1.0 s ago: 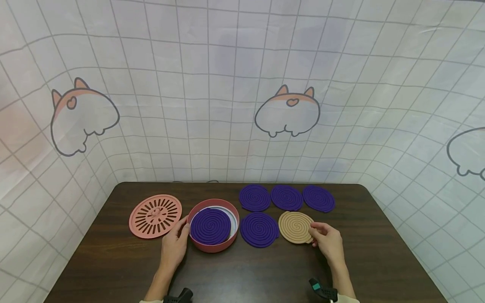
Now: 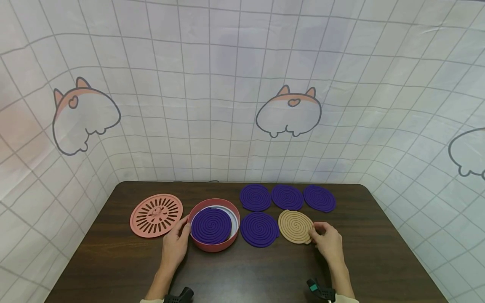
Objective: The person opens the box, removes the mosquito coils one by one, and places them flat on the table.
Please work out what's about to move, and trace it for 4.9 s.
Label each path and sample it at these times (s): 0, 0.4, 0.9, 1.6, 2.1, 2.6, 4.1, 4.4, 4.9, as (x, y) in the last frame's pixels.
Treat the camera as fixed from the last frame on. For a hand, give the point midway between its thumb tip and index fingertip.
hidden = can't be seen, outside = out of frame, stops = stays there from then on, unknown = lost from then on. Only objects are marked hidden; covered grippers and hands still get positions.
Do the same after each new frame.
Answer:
right hand: (308, 224) (309, 220) (308, 212) (298, 203) (288, 200) (277, 199) (242, 204) (236, 206) (228, 210)

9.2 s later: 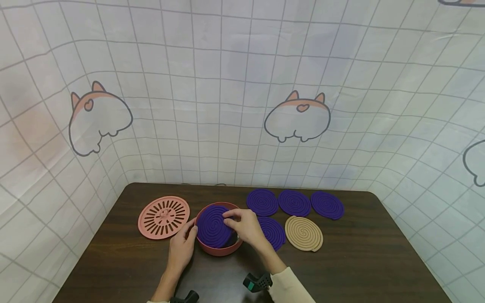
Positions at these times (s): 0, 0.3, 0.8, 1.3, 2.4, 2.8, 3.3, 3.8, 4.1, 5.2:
purple mosquito coil: (216, 226) (216, 227) (219, 224) (222, 223) (232, 219) (237, 217) (246, 216) (254, 216) (258, 215) (280, 213)
right hand: (224, 216) (225, 216) (228, 215) (232, 214) (243, 211) (248, 210) (257, 210) (264, 210) (268, 209) (290, 207)

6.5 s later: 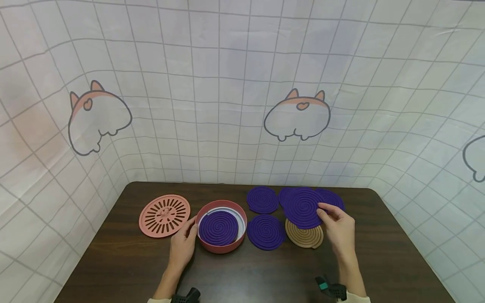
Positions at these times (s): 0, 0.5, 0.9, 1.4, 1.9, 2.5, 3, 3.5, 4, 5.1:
purple mosquito coil: (305, 208) (315, 208) (320, 208) (326, 210) (332, 213) (338, 217) (342, 220) (345, 225) (345, 229) (342, 230)
right hand: (314, 205) (324, 206) (330, 207) (335, 209) (339, 211) (345, 215) (348, 220) (353, 225) (353, 228) (350, 230)

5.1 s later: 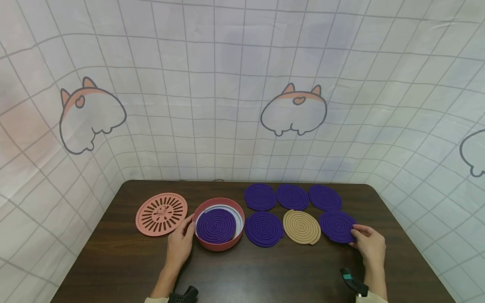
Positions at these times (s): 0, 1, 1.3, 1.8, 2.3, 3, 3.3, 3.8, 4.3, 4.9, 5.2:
right hand: (347, 226) (349, 228) (349, 229) (350, 225) (353, 217) (344, 207) (335, 203) (318, 198) (299, 195) (280, 193) (270, 194)

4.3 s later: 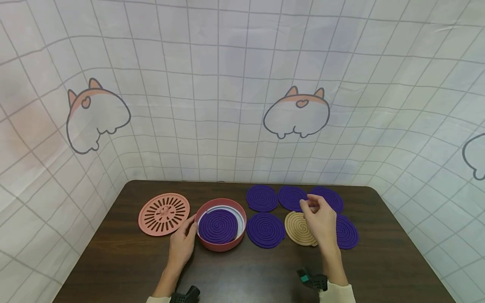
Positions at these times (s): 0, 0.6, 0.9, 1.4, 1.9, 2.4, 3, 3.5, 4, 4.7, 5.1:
right hand: (301, 197) (282, 194) (272, 195) (255, 197) (243, 199) (236, 206) (229, 211) (228, 214) (227, 215) (226, 212) (228, 209)

